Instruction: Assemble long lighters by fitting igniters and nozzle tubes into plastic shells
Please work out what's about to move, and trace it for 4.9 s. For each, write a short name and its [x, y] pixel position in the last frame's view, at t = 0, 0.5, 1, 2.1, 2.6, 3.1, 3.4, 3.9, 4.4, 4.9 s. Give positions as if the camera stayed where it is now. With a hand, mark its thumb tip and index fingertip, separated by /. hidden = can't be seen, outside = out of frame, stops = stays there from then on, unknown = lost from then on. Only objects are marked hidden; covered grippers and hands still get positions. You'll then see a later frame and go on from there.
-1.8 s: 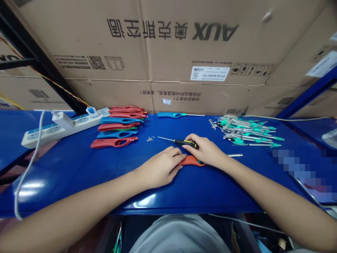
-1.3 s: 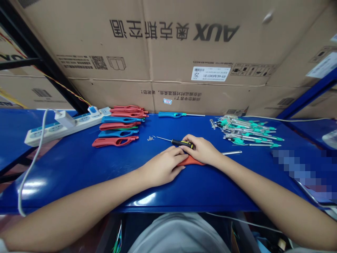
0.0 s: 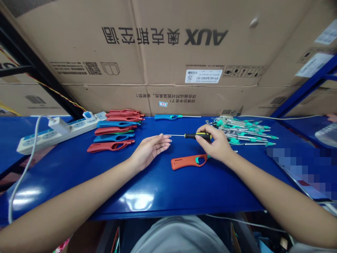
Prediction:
black and yellow screwdriver: [192, 136] [191, 138] [202, 131] [199, 134] [203, 139] [197, 138] [193, 138] [198, 134] [193, 140] [190, 144]
left hand: [163, 135]/[170, 136] [167, 136]/[169, 137] [178, 150]/[177, 151] [181, 159]/[178, 159] [181, 160]/[178, 162] [181, 164]/[180, 164] [182, 168]/[182, 164] [181, 171]/[186, 160] [183, 174]/[187, 163] [183, 173]/[183, 168]
right hand: [197, 136]/[198, 137] [196, 139]/[198, 139] [206, 116]/[206, 125] [202, 118]/[203, 126] [203, 132]/[213, 114] [190, 146]/[199, 118] [187, 149]/[192, 119] [191, 142]/[203, 115] [188, 149]/[195, 123] [185, 154]/[191, 128]

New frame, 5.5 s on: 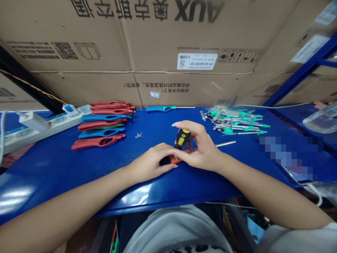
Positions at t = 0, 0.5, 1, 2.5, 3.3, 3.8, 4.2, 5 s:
black and yellow screwdriver: [182, 139] [183, 133] [183, 134] [182, 130] [181, 133] [188, 138] [187, 137] [182, 136]
orange long lighter: [178, 159] [187, 155] [188, 155] stops
right hand: [173, 152]/[174, 123] [179, 141]/[175, 116] [182, 138]/[176, 119] [185, 129]/[177, 113] [189, 128]/[174, 113] [183, 140]/[178, 128] [182, 139]/[178, 125] [186, 134]/[174, 122]

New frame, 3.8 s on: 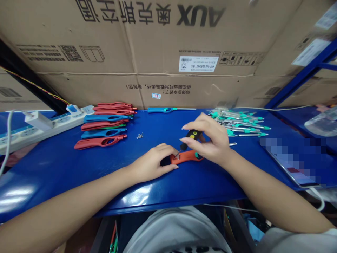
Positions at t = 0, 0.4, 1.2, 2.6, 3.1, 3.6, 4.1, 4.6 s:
right hand: [184, 141]/[178, 129] [183, 140]/[179, 126] [187, 135]/[175, 123] [184, 138]/[178, 127] [183, 140]/[179, 131] [182, 143]/[183, 130] [184, 145]/[176, 131] [182, 144]/[175, 132]

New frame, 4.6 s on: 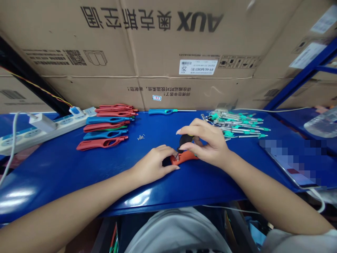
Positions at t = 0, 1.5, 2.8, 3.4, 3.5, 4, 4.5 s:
black and yellow screwdriver: [185, 141] [182, 141] [201, 124] [203, 124] [203, 125] hidden hidden
orange long lighter: [189, 155] [189, 159] [165, 119] [165, 116] stops
left hand: [180, 168]/[178, 163] [180, 168]/[179, 164] [156, 122]/[159, 120] [157, 118]/[160, 115] [157, 118]/[159, 114] [132, 115]/[123, 114] [129, 113]/[125, 116]
right hand: [183, 145]/[176, 134] [179, 148]/[176, 133] [202, 127]/[196, 127] [204, 128]/[199, 126] [203, 128]/[198, 126] [200, 118]/[197, 117] [198, 120]/[192, 116]

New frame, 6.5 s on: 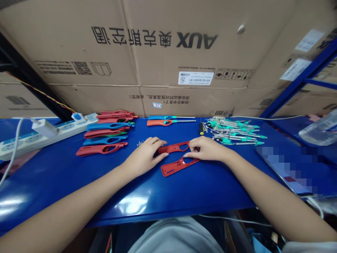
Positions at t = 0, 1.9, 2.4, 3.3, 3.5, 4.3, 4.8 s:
red lighter shell half: [179, 166] [177, 160] [178, 159] [172, 159] stops
igniter with thin wires: hidden hidden [236, 127] [194, 122] [181, 138] [180, 149] [180, 155]
left hand: [167, 154]/[168, 146] [170, 164]/[170, 160] [170, 164]/[170, 160] [168, 151]/[167, 135] [168, 149]/[167, 132] [167, 150]/[169, 151] [168, 155]/[170, 155]
right hand: [185, 156]/[198, 155] [235, 134]/[233, 131] [236, 133]/[235, 132] [203, 127]/[202, 127] [190, 142]/[184, 136] [191, 145]/[187, 145] [194, 155]/[190, 157]

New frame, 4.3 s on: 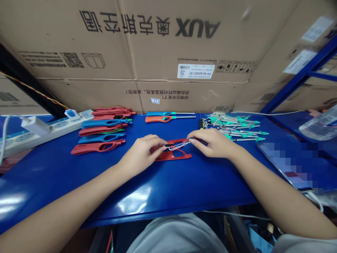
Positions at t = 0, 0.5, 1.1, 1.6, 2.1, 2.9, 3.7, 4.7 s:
igniter with thin wires: [180, 145] [180, 152] [180, 155] stops
left hand: [166, 147]/[169, 147] [167, 152]/[169, 152] [167, 155]/[172, 157] [168, 155]/[171, 156] [167, 155]/[171, 155] [169, 154]/[173, 156] [166, 160]/[171, 154] unknown
right hand: [191, 142]/[187, 141] [194, 152]/[190, 154] [195, 154]/[196, 156] [195, 154]/[196, 157] [196, 156]/[198, 157] [183, 160]/[184, 157] [182, 159]/[186, 160] [186, 158]/[184, 156]

